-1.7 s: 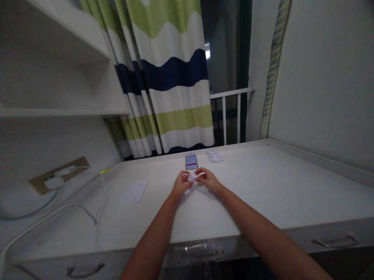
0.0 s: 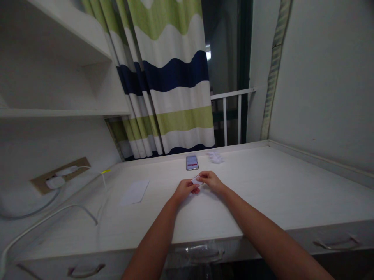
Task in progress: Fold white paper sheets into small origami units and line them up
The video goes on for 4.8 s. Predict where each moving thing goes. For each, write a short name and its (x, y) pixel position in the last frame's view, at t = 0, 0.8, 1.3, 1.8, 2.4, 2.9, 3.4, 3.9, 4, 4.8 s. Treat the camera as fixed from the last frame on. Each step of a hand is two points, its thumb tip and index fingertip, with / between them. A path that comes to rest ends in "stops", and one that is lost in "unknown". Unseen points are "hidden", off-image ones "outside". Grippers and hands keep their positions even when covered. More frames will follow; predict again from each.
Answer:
white origami paper boat: (197, 181) (198, 182) (196, 183) (196, 185) (194, 177) (192, 175) (194, 175) (193, 177) stops
left hand: (200, 185)/(199, 188) (201, 186)/(200, 188) (197, 181)/(196, 179) (196, 179)/(193, 179) (189, 173)/(187, 175) (183, 171)/(182, 173) (193, 178)/(187, 176) (192, 176)/(186, 176) (194, 177)/(188, 176) (196, 180)/(192, 178)
right hand: (196, 179)/(197, 181) (196, 178)/(198, 181) (196, 179)/(197, 180) (196, 180)/(196, 182) (198, 173)/(199, 174) (200, 171)/(202, 173) (199, 172)/(202, 173) (198, 174)/(200, 172) (196, 178)/(197, 173) (196, 180)/(196, 179)

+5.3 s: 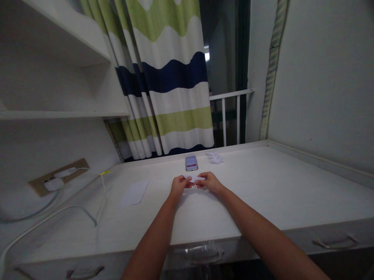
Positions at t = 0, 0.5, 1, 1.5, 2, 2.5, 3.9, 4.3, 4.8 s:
left hand: (193, 177)/(191, 179) (189, 173)/(191, 177) (185, 171)/(187, 174) (183, 171)/(186, 175) (190, 175)/(193, 178) (194, 179)/(192, 174) (197, 185)/(197, 176) (195, 188)/(196, 176) (194, 183)/(194, 176)

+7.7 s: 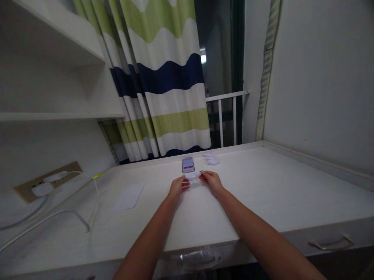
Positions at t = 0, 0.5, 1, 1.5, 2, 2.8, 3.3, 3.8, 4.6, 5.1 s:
white origami paper boat: (193, 176) (208, 168) (216, 166) stops
left hand: (186, 176)/(187, 179) (201, 167)/(202, 169) (209, 164)/(211, 166) (209, 164)/(211, 166) (207, 163)/(208, 163) (185, 168)/(186, 165) (183, 167)/(186, 166) (169, 170)/(170, 167) (135, 184)/(135, 187) (137, 182)/(135, 187)
right hand: (200, 171)/(200, 173) (215, 165)/(217, 167) (224, 162)/(223, 164) stops

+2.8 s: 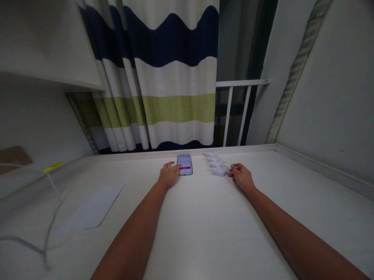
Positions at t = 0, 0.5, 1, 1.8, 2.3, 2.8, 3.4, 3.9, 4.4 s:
white paper sheet: (95, 208) (95, 208) (95, 208) (100, 204) (100, 204) (94, 202) (147, 175) (187, 178) (192, 186)
left hand: (179, 169)/(181, 165) (177, 168)/(180, 166) (157, 171)/(159, 167) (105, 189)/(106, 191) (108, 186)/(105, 192) (99, 185)/(99, 191) (128, 158)/(129, 159) (170, 161)/(171, 162) (182, 185)/(183, 185)
right hand: (231, 166)/(230, 167) (230, 166)/(230, 167) (231, 166)/(230, 167) (231, 166)/(230, 167) (231, 167)/(230, 167) (231, 166)/(230, 167) (232, 164)/(233, 161) (196, 178)/(201, 180) (202, 186)/(209, 189)

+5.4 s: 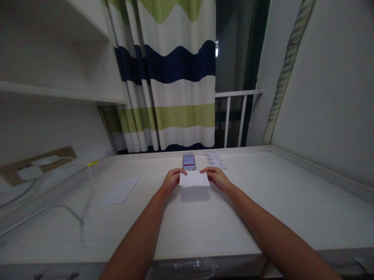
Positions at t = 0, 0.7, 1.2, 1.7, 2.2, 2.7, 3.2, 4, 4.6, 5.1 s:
white paper sheet: (195, 179) (193, 170) (196, 174) (195, 174) (196, 174) (195, 174) (193, 171) (192, 168) (194, 173) (196, 176)
left hand: (184, 176)/(186, 174) (191, 171)/(190, 167) (195, 177)/(195, 178) (194, 177)/(194, 178) (194, 178)/(194, 179) (193, 177)/(193, 178) (192, 175)/(192, 176) (190, 172)/(191, 173) (192, 176)/(191, 178) (193, 179)/(194, 180)
right hand: (204, 174)/(201, 172) (198, 179)/(201, 175) (200, 174)/(201, 174) (200, 174)/(200, 175) (201, 174)/(203, 175) (200, 175)/(202, 177) (199, 177)/(202, 178) (198, 178)/(201, 176) (200, 174)/(202, 172) (201, 173)/(204, 172)

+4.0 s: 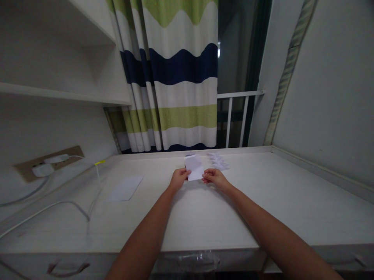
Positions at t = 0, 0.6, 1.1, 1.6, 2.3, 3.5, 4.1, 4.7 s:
white paper sheet: (195, 167) (197, 171) (199, 175) (200, 179) stops
left hand: (193, 171)/(194, 172) (195, 175)/(194, 176) (196, 178)/(196, 179) (197, 182)/(196, 183) (197, 184)/(196, 185) (196, 182)/(196, 183) (194, 175)/(196, 172) (194, 176)/(196, 176)

